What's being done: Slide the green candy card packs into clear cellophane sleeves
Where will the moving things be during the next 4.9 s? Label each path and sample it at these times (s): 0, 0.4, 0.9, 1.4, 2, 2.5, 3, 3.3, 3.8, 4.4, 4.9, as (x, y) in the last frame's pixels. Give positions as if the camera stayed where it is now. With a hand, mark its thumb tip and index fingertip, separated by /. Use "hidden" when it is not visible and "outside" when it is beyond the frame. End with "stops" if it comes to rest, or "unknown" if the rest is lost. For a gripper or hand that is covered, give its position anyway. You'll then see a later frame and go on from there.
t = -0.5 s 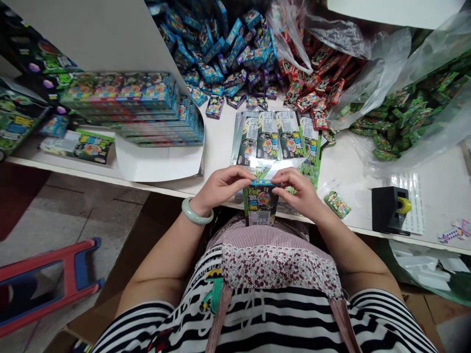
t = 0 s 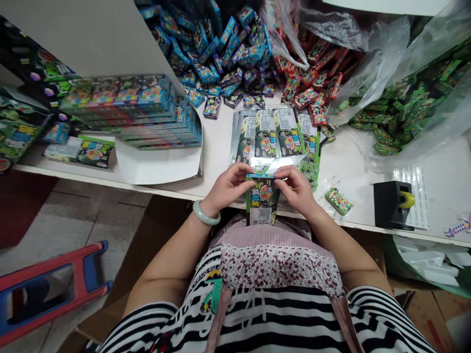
black and green candy card box: (262, 199) (268, 198) (267, 195) (267, 194) (276, 198) (269, 196) (267, 197) (269, 200) (37, 74) hidden hidden
left hand: (255, 183)/(255, 172) (258, 179)/(258, 174) (255, 176)/(253, 170) (257, 175)/(253, 169) (267, 176)/(263, 173) (262, 174)/(260, 175) (267, 177)/(257, 170) (262, 212)/(267, 201) (86, 92)/(87, 63) (249, 164)/(241, 146) (262, 160)/(261, 142)
right hand: (277, 181)/(274, 180) (281, 183)/(276, 175) (342, 179)/(339, 179) (340, 179)/(339, 180) (327, 173)/(328, 177) (268, 166)/(276, 170) (264, 170)/(270, 169) (266, 172)/(268, 169) (260, 167)/(264, 166) (271, 154)/(273, 139) (277, 139)/(290, 118)

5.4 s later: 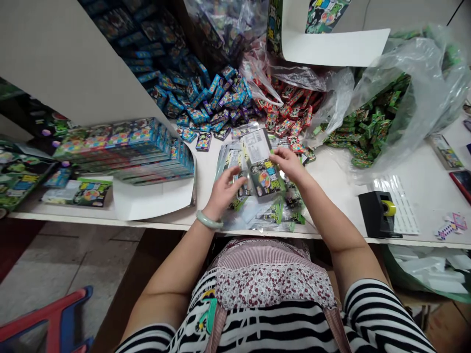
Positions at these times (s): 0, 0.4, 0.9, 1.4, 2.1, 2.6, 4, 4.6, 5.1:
black and green candy card box: (262, 163) (249, 192) (249, 184) (245, 177) (260, 216) (260, 225) (257, 229) (261, 222) (266, 221)
left hand: (245, 178)/(241, 168) (236, 186)/(236, 182) (239, 195)/(241, 181) (235, 181)/(230, 176) (250, 203)/(243, 177) (244, 193)/(246, 193) (251, 210)/(250, 195) (251, 198)/(249, 196) (256, 198)/(252, 194)
right hand: (268, 155)/(273, 157) (266, 166)/(265, 156) (255, 183)/(252, 183) (252, 188)/(253, 181) (269, 206)/(275, 179) (272, 192)/(278, 195) (268, 204)/(267, 205) (316, 194)/(313, 189) (323, 192)/(321, 194)

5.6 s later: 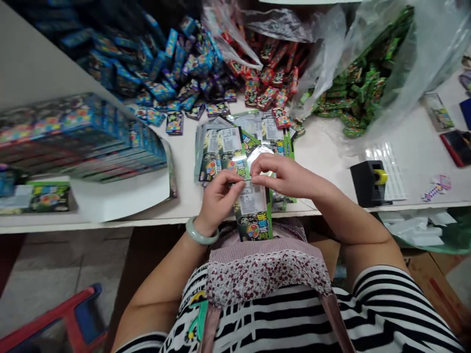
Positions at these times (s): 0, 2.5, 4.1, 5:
black and green candy card box: (253, 210) (212, 173) (228, 174) (228, 174)
small green candy pack: hidden (346, 104) (309, 136) (251, 175)
left hand: (244, 182)/(240, 184) (198, 167)/(189, 151) (209, 178)/(192, 165) (234, 169)/(231, 167)
right hand: (252, 180)/(259, 183) (344, 110)/(346, 98) (320, 148)/(319, 136) (264, 185)/(264, 172)

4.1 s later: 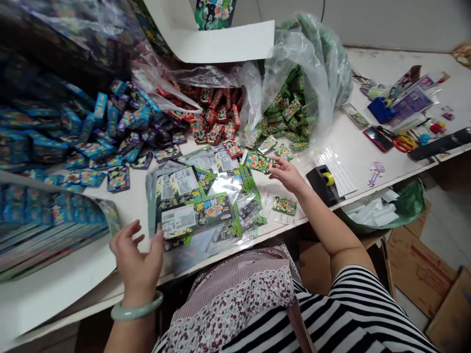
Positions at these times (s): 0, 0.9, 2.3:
small green candy pack: (258, 162) (207, 215) (194, 222)
left hand: (165, 230)/(141, 222) (185, 216)/(184, 214) (194, 224)/(178, 218)
right hand: (269, 170)/(267, 159) (223, 221)/(223, 206) (207, 231)/(208, 214)

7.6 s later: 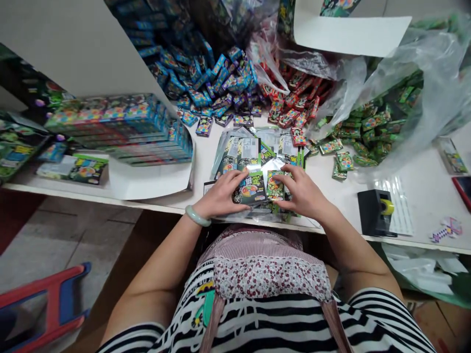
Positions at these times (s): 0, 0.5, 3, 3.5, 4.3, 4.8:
black and green candy card box: (247, 187) (247, 189) (244, 189) (244, 190) (238, 175) (245, 185)
small red candy pack: (298, 136) (298, 136) (283, 164) (284, 166) (288, 172) (274, 185)
left hand: (248, 206)/(249, 171) (248, 206)/(251, 174) (250, 207)/(249, 178) (249, 209)/(250, 180) (241, 191)/(243, 163) (244, 199)/(251, 172)
right hand: (275, 198)/(272, 179) (276, 202)/(271, 185) (278, 169)/(282, 155) unknown

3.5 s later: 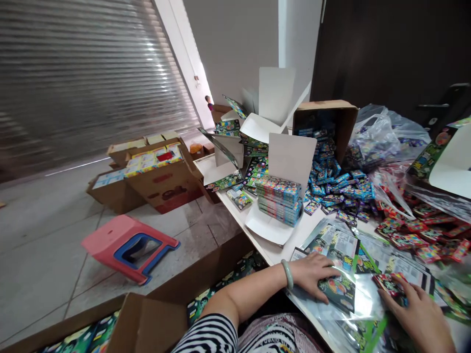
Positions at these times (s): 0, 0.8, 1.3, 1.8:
black and green candy card box: (331, 283) (336, 264) (339, 279) (344, 279)
small red candy pack: (401, 292) (433, 307) (400, 308) (400, 303)
left hand: (331, 311)/(342, 276) (332, 282)/(345, 256) (332, 294)/(352, 270) (339, 298)/(356, 268)

